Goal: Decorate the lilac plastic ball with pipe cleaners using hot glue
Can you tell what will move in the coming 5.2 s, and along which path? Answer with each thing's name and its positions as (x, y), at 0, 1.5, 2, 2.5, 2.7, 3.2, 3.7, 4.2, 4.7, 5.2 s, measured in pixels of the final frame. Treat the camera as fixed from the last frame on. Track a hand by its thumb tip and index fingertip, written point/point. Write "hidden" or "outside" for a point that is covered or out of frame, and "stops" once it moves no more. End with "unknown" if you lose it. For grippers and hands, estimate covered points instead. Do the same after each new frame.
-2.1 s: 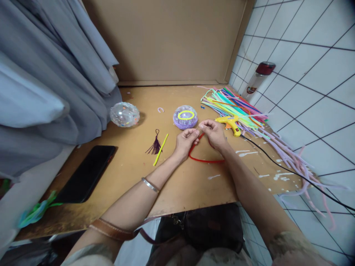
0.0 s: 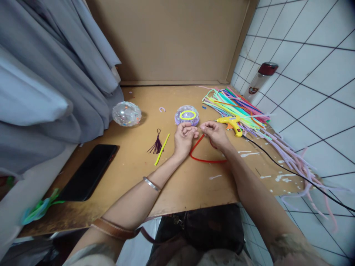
yellow hot glue gun: (232, 123) (232, 123) (230, 121) (232, 117) (230, 113) (216, 118) stops
left hand: (198, 127)/(190, 126) (202, 131)/(198, 134) (202, 130)/(197, 134) (201, 130)/(197, 134) (199, 129)/(196, 133) (197, 128)/(193, 130) stops
right hand: (199, 127)/(201, 129) (197, 128)/(200, 130) (226, 125)/(234, 122) (229, 123)/(237, 120) (225, 120)/(229, 119) (212, 125)/(213, 123) stops

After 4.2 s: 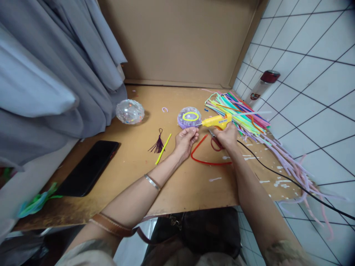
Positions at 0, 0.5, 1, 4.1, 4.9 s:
yellow hot glue gun: (219, 122) (219, 122) (219, 122) (219, 122) (229, 125)
right hand: (212, 128)/(215, 128) (213, 128)/(216, 125) (213, 129)/(217, 126) (213, 128)/(215, 126) (224, 128)/(230, 128)

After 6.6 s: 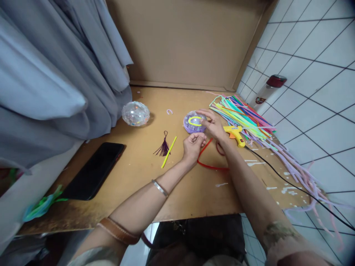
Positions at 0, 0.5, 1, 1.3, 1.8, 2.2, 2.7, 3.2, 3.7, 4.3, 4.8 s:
tiny decorative bead: (204, 134) (201, 133) (198, 131) stops
left hand: (207, 133)/(204, 138) (204, 130)/(200, 136) (201, 130)/(198, 135) (200, 130)/(197, 134) stops
right hand: (199, 120)/(194, 114) (201, 120)/(200, 113) (200, 120)/(200, 114) (199, 120)/(199, 114) (199, 121)/(199, 115) (198, 121)/(199, 115) (198, 121)/(199, 115) (199, 123)/(199, 115) (200, 127)/(198, 115) stops

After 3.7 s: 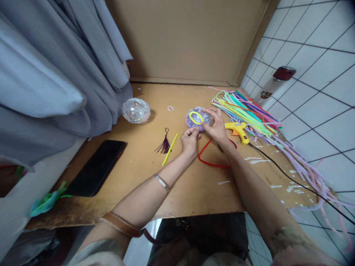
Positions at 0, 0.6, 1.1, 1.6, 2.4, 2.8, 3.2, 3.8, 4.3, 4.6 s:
left hand: (201, 125)/(198, 130) (201, 125)/(198, 129) (201, 125)/(198, 129) (197, 126)/(196, 129) (197, 130)/(191, 129) (187, 117)/(183, 117) (197, 122)/(189, 116) (202, 125)/(189, 116) stops

